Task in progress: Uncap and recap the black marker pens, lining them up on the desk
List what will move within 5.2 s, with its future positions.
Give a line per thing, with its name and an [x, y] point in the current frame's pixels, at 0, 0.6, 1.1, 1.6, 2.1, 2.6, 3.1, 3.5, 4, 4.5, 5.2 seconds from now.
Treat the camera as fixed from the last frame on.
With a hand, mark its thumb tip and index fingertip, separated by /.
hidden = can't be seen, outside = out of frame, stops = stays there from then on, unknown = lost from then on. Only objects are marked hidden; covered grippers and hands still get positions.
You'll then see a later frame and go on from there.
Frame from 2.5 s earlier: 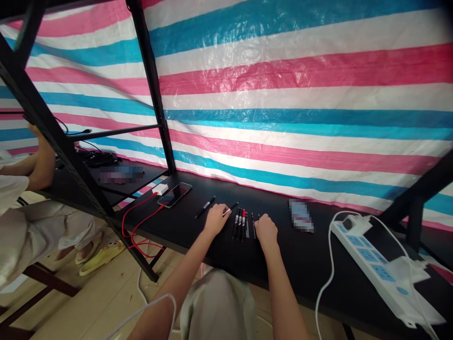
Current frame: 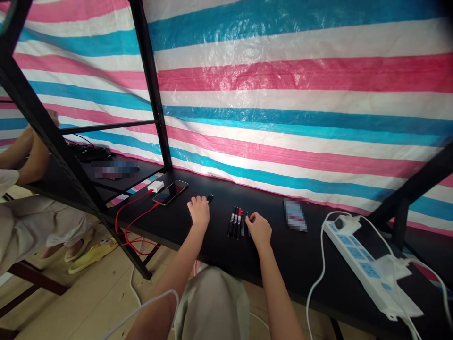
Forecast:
black pen with white label: [210, 199] [203, 206] stops
black pen with white label: [231, 223] [231, 223] [229, 216] [226, 211] [228, 211] [229, 210] [229, 210] [233, 210] [234, 211] [234, 210] [220, 204]
thin pen refill: [248, 227] [249, 217] [248, 215] [253, 217] [254, 216] [253, 216] [255, 212] [263, 211] [264, 209] [260, 208] hidden
left hand: [207, 203]/[206, 202] [228, 210]/[224, 213] [229, 218]/[225, 217] [226, 213]/[224, 214] [228, 212]/[224, 213] [229, 212]/[226, 212] [231, 212]/[227, 213] [233, 211]/[231, 211] [234, 213]/[233, 213] [234, 212]/[233, 213] [221, 204]/[219, 205]
right hand: [248, 217]/[250, 221] [250, 219]/[252, 219] [251, 219]/[253, 220] [253, 219]/[255, 216] [259, 219]/[259, 221] [258, 219]/[258, 220] [260, 214]/[259, 216] [264, 208]/[263, 206] [268, 207]/[268, 208] [265, 206]/[265, 208] [254, 209]/[246, 210]

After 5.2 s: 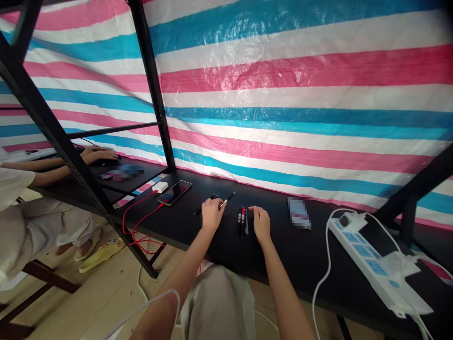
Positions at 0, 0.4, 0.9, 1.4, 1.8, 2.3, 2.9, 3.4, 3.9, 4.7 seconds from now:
black pen with white label: [224, 203] [218, 203] [214, 202] [215, 201] [208, 206] stops
black pen with white label: [239, 222] [239, 222] [239, 222] [239, 222] [239, 222] [237, 218] [230, 213] [232, 210] stops
thin pen refill: [247, 224] [247, 224] [247, 224] [247, 224] [247, 224] [249, 216] [252, 217] [253, 214] [252, 214] [260, 206]
left hand: [224, 204]/[223, 205] [218, 205]/[215, 206] [212, 205]/[209, 205] [217, 203]/[216, 199] [238, 219]/[239, 211] [240, 222]/[239, 217] [231, 218]/[233, 213] [232, 213]/[231, 212] [231, 211]/[232, 210] [233, 211]/[237, 208]
right hand: [257, 208]/[250, 209] [254, 209]/[247, 213] [254, 210]/[247, 214] [253, 210]/[250, 214] [247, 216]/[249, 219] [252, 217]/[253, 218] [252, 216]/[254, 218] [256, 217]/[258, 217] [255, 217]/[256, 217] [265, 205]/[262, 205]

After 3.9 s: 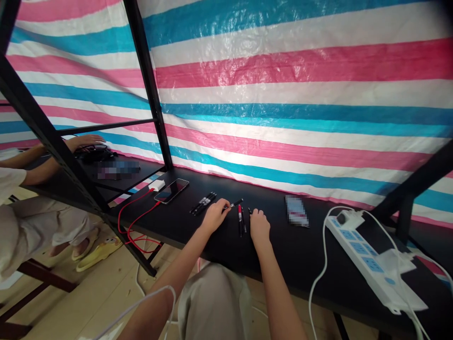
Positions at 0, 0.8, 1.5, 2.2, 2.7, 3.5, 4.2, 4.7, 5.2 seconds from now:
black pen with white label: [231, 206] [232, 207] [233, 209] [219, 202] [212, 199] [212, 200] [207, 205] stops
pen with red grip: [240, 220] [240, 220] [240, 220] [240, 220] [240, 220] [240, 220] [238, 217] [230, 214] [229, 211]
thin pen refill: [251, 212] [258, 203] [254, 206] hidden hidden hidden hidden hidden hidden
thin pen refill: [245, 223] [245, 223] [245, 223] [245, 223] [245, 223] [245, 223] [243, 216] [251, 213] [250, 212]
left hand: [230, 209]/[231, 208] [231, 209]/[235, 206] [232, 211]/[236, 209] [219, 203]/[220, 201] [210, 204]/[211, 201] [209, 204]/[209, 199] [238, 220]/[238, 213] [232, 219]/[233, 215] [230, 216]/[233, 208]
right hand: [254, 214]/[254, 215] [263, 202]/[260, 203] [256, 205]/[252, 206] [245, 211]/[247, 213] [246, 213]/[246, 213] [246, 212]/[245, 213] [245, 218]/[244, 216] [258, 214]/[259, 216] [258, 213]/[257, 216]

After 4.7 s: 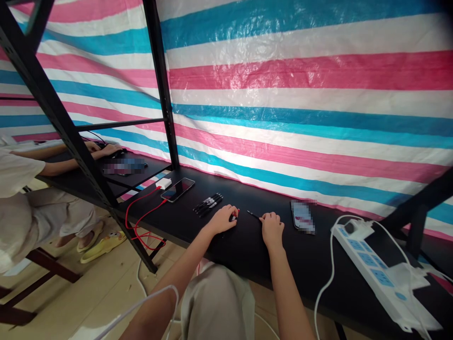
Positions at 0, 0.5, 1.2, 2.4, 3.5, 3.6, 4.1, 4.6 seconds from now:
pen with red grip: [234, 216] [234, 213] [236, 211] [238, 213] [219, 204] [219, 205] [218, 205] [222, 203]
thin pen refill: [256, 216] [255, 216] [272, 210] [264, 210] hidden hidden hidden hidden
left hand: [237, 221]/[237, 218] [235, 218]/[238, 211] [238, 214]/[241, 208] [240, 215]/[243, 212] [219, 205]/[218, 205] [218, 206]/[218, 206] [218, 205]/[218, 203] [226, 205]/[226, 201]
right hand: [262, 218]/[263, 220] [262, 217]/[261, 220] [271, 208]/[273, 210] [264, 209]/[265, 209] [253, 213]/[249, 208] stops

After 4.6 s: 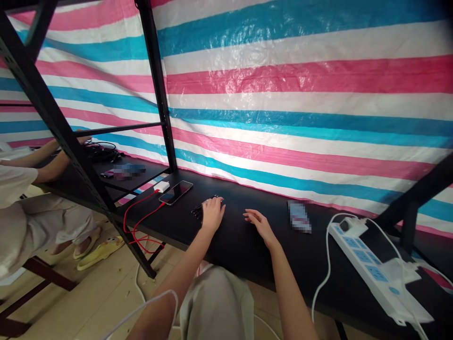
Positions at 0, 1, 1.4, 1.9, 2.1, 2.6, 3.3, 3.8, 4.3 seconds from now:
pen with red grip: [220, 205] [214, 209] [216, 207] [224, 208] [234, 208] [241, 213] [236, 215] [233, 217] [234, 222]
thin pen refill: hidden hidden hidden hidden hidden hidden [258, 227] [240, 226] [235, 228]
left hand: [224, 206]/[224, 202] [232, 216]/[229, 219] [218, 207]/[215, 204] [226, 207]/[222, 207] [234, 210]/[232, 208] [241, 216]/[239, 214] [239, 213]/[232, 219] [237, 215]/[230, 222] [230, 211]/[227, 212]
right hand: [250, 215]/[246, 211] [250, 214]/[245, 211] [250, 215]/[246, 212] [250, 215]/[245, 212] [249, 215]/[244, 211] [254, 210]/[247, 206] [259, 208]/[253, 212] [244, 217]/[245, 209] [244, 218]/[240, 212]

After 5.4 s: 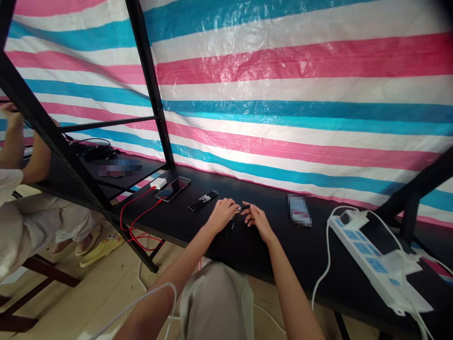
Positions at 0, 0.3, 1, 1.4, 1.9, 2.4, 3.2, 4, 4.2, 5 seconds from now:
black pen with white label: [205, 202] [205, 202] [205, 202] [205, 202] [205, 202] [205, 202] [205, 202] [205, 202] [210, 198] [235, 206]
black pen with white label: [236, 208] [238, 208] [230, 204] [231, 200] [232, 201] [228, 204] [230, 218] stops
thin pen refill: hidden hidden [264, 211] [261, 222] [255, 216] [249, 222] [239, 220] stops
left hand: [238, 211]/[240, 208] [238, 211]/[240, 208] [233, 206]/[231, 205] [232, 204]/[234, 193] [230, 204]/[234, 198] [229, 206]/[227, 205] [233, 213]/[227, 216] [224, 205]/[221, 209] [210, 202]/[208, 199] [234, 208]/[234, 207]
right hand: [250, 205]/[243, 203] [253, 205]/[247, 200] [278, 204]/[272, 209] [260, 203]/[255, 206] [254, 206]/[250, 207] [249, 209]/[251, 202] [242, 217]/[239, 210] [245, 213]/[241, 208] [246, 213]/[242, 208] [250, 206]/[243, 205]

